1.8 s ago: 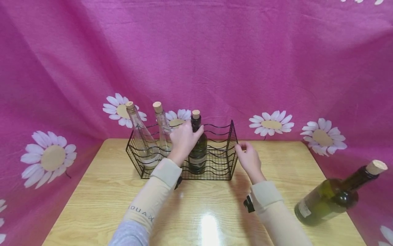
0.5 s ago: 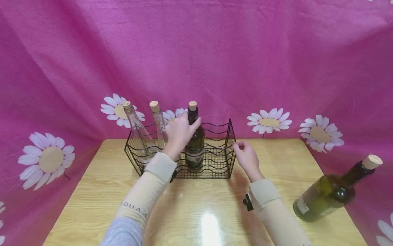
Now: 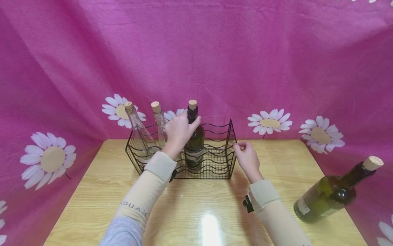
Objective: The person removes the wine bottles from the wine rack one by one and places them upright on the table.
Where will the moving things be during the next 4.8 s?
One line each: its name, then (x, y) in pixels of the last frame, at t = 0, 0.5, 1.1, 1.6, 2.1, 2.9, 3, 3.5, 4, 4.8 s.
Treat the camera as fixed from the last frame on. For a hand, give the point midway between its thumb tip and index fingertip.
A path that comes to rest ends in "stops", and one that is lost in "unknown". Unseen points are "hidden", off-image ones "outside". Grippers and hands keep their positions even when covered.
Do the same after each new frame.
dark green wine bottle with cork: (195, 142) (195, 140) (194, 137) (196, 135) (196, 133) (195, 129) (195, 128) (194, 124) (193, 122) (191, 117)
left hand: (197, 118) (198, 116) (197, 112) (199, 109) (199, 107) (198, 102) (197, 101) (195, 96) (195, 93) (193, 87)

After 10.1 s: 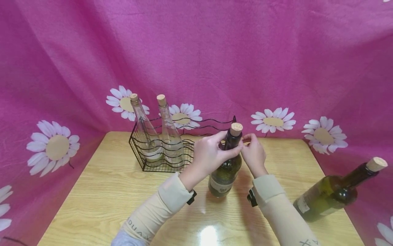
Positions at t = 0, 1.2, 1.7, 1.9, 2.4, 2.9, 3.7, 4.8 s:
dark green wine bottle with cork: (226, 168) (234, 175) (237, 176) (239, 176) (243, 178) (246, 180) (266, 185) (287, 190)
left hand: (237, 143) (245, 152) (249, 153) (252, 154) (256, 156) (260, 158) (281, 164) (303, 171)
right hand: (243, 138) (254, 142) (260, 147) (264, 150) (271, 156) (272, 163) (287, 170) (295, 179)

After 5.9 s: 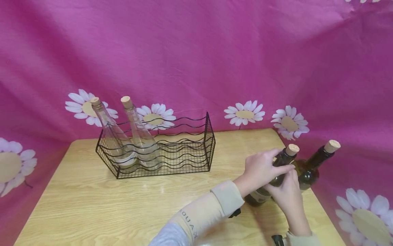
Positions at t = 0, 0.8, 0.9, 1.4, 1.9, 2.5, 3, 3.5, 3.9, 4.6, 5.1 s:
left hand: (287, 160) (249, 151) (245, 151) (221, 145) (201, 139) (181, 139) (169, 139) (157, 139) (148, 136) (138, 122) (143, 120)
right hand: (270, 169) (271, 169) (271, 169) (270, 170) (271, 169) (275, 164) (280, 164) (248, 158) (235, 147) (218, 131) (216, 131)

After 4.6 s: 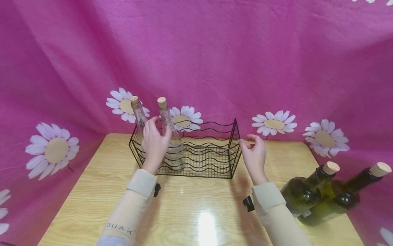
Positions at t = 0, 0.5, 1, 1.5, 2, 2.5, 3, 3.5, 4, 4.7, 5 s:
clear glass bottle with cork: (172, 139) (172, 139) (173, 140) (173, 140) (174, 140) (176, 140) (175, 140) (175, 139) (175, 136) (174, 133) (173, 131)
left hand: (168, 122) (172, 121) (173, 121) (172, 122) (172, 122) (174, 122) (174, 120) (173, 119) (174, 117) (174, 111) (175, 110)

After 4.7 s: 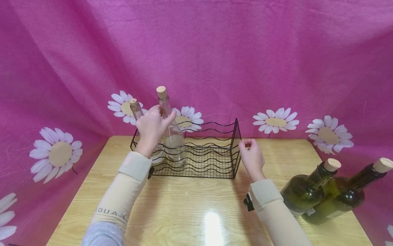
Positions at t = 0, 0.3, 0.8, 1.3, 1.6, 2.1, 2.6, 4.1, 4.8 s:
clear glass bottle with cork: (173, 133) (172, 131) (172, 127) (173, 125) (172, 120) (172, 117) (172, 113) (180, 117) (189, 127)
left hand: (174, 112) (174, 110) (175, 106) (175, 102) (175, 98) (174, 94) (174, 90) (181, 86) (192, 99)

